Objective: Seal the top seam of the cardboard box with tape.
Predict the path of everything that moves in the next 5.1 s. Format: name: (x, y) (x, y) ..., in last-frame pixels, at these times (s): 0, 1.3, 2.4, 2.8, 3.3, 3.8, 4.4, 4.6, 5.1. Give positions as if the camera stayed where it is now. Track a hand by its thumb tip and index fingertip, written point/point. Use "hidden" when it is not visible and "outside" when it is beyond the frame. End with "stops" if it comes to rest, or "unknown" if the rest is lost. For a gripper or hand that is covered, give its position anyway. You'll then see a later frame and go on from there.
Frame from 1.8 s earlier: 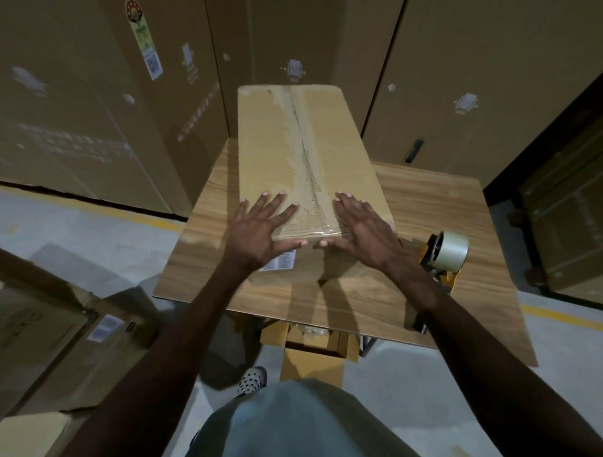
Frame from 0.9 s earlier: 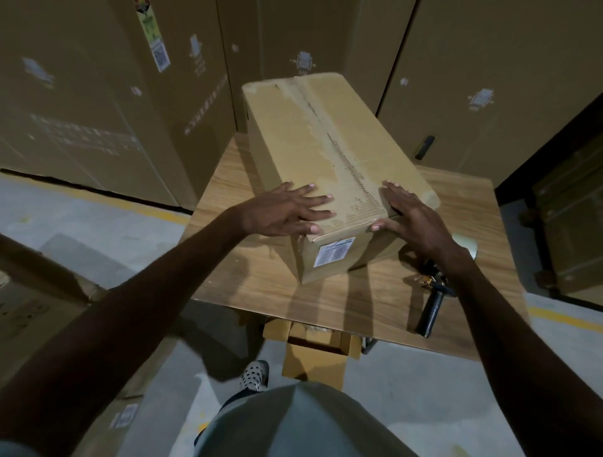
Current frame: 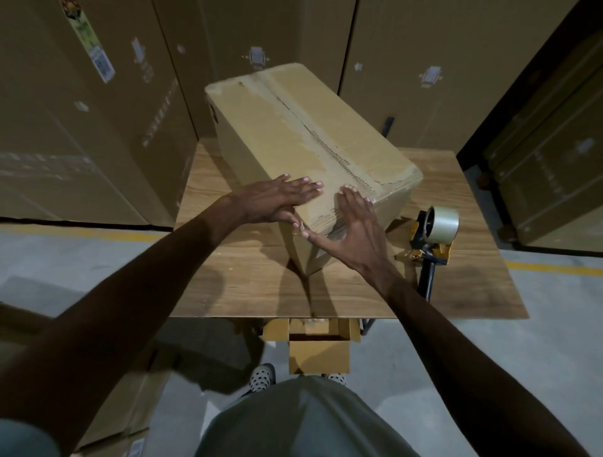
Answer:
cardboard box with barcode label: (306, 155) (310, 158) (300, 160) (299, 162) (297, 173) stops
left hand: (295, 224)/(318, 188) (318, 240)/(316, 190) (311, 223)/(301, 198) (309, 225)/(304, 198) (296, 196)/(286, 175) (258, 105)/(242, 92) (246, 89)/(221, 77) (247, 89)/(210, 79) (243, 90)/(227, 77)
right hand: (308, 232)/(341, 194) (333, 223)/(346, 189) (335, 217)/(325, 198) (380, 213)/(359, 196) (344, 187)/(333, 159) (271, 101)/(274, 82) (256, 86)/(264, 69) (263, 87)/(281, 68) (251, 90)/(252, 77)

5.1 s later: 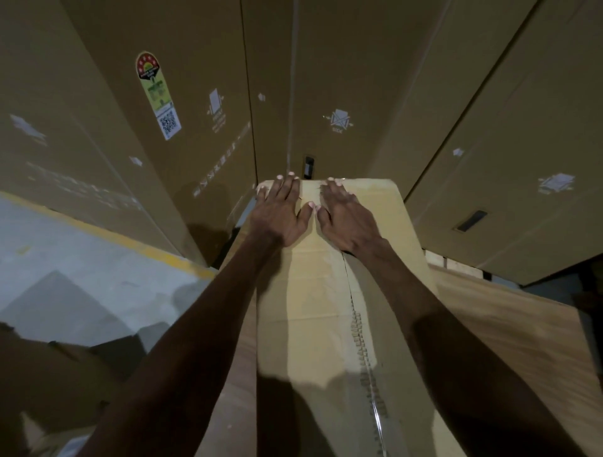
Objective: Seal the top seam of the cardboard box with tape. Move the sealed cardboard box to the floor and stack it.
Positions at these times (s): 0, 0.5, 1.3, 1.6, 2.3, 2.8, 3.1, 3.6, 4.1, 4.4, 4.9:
cardboard box with barcode label: (349, 316) (349, 316) (349, 316) (349, 316) (352, 346) (386, 394) outside outside outside outside outside
left hand: (310, 202)/(294, 176) (311, 240)/(299, 212) (323, 313)/(312, 276) (325, 319)/(311, 283) outside/(331, 456) outside outside unknown
right hand: (320, 205)/(326, 184) (328, 252)/(336, 222) (344, 348)/(356, 304) (358, 424)/(371, 365) outside/(427, 451) outside unknown

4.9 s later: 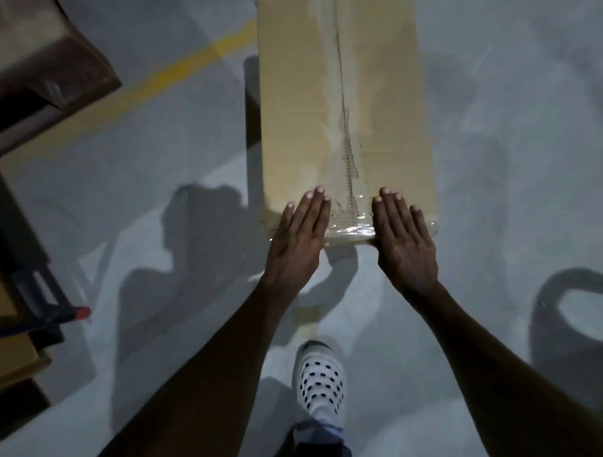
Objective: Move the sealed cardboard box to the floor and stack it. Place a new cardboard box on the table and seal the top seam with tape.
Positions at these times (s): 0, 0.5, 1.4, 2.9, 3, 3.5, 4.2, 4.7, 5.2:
cardboard box with barcode label: (344, 118) (325, 109) stops
left hand: (323, 240)/(316, 193) (387, 349)/(286, 189) unknown
right hand: (377, 231)/(384, 197) (351, 343)/(429, 221) unknown

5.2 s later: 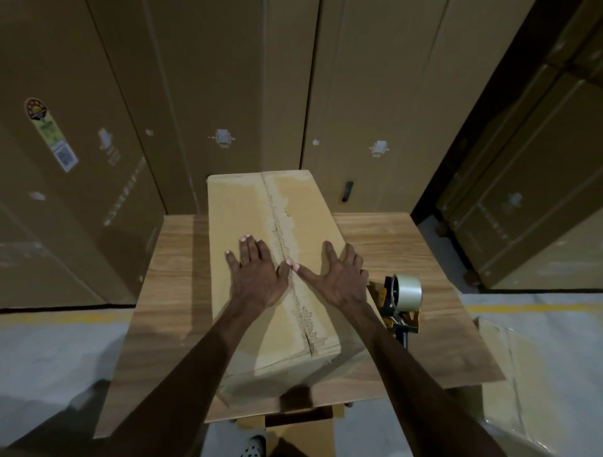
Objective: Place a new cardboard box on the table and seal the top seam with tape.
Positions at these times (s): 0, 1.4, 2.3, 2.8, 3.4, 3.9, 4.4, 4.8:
yellow and black tape dispenser: (400, 309) (400, 314) (418, 232) (418, 217) (418, 210) (382, 207) (322, 221) (303, 209)
left hand: (288, 260)/(258, 239) (321, 256)/(293, 230) (362, 231)/(357, 207) (362, 221)/(349, 212) (352, 209)/(353, 216) (308, 203)/(310, 197) (271, 174)/(269, 173) (269, 156)/(263, 153)
right hand: (296, 265)/(330, 240) (393, 335)/(394, 332) (398, 255)/(398, 265) (403, 243)/(402, 253) (407, 239)/(408, 250) (373, 237)/(378, 241) (310, 242)/(310, 248) (290, 224)/(289, 231)

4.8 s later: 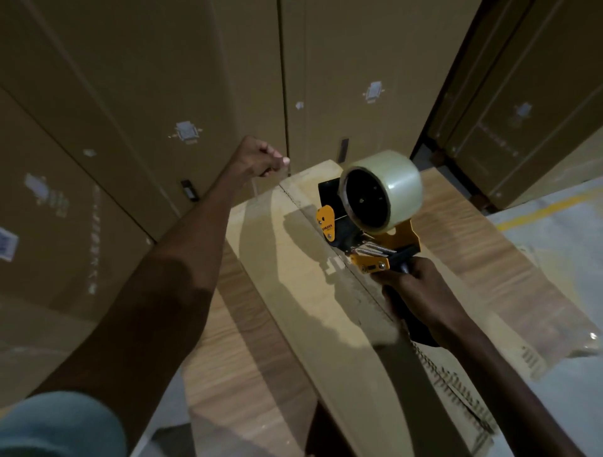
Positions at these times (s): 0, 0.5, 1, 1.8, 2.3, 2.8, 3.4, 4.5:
yellow and black tape dispenser: (372, 237) (357, 238) (357, 240) (367, 264) (384, 281) (425, 325) (469, 375) outside
left hand: (286, 163)/(279, 163) (281, 177)/(274, 176) (270, 173)/(267, 167) (293, 198)/(283, 180) (320, 227)/(299, 196) (321, 229)/(304, 203) (348, 265)/(325, 232) (413, 332)/(381, 293)
right hand: (374, 272)/(374, 281) (362, 272)/(366, 284) (362, 273)/(364, 291) (373, 297)/(379, 312) (385, 317)/(397, 335) (434, 374)/(442, 393) (476, 426)/(492, 449) outside

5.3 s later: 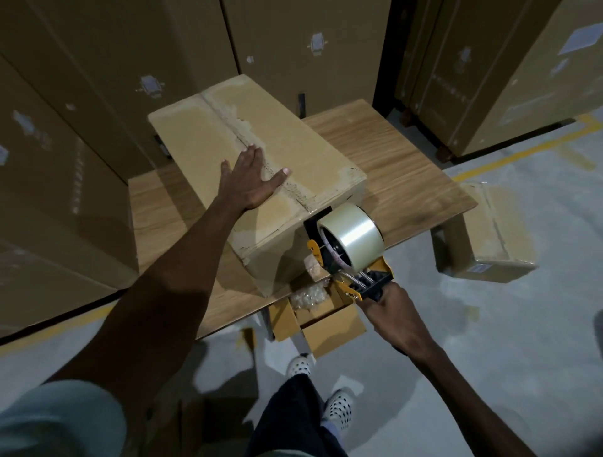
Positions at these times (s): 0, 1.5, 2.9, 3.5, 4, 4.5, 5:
yellow and black tape dispenser: (351, 259) (402, 133) (395, 159) stops
left hand: (287, 171)/(257, 149) (296, 164)/(257, 146) (302, 192)/(276, 171) (311, 226)/(277, 182) (311, 227)/(276, 183) (274, 192)/(251, 175) (222, 144)/(209, 128)
right hand: (356, 298)/(360, 302) (397, 164)/(400, 165) (373, 148)/(373, 149) (312, 209)/(318, 179) (314, 218)/(317, 179) (304, 177)/(307, 171) (249, 131)/(245, 115)

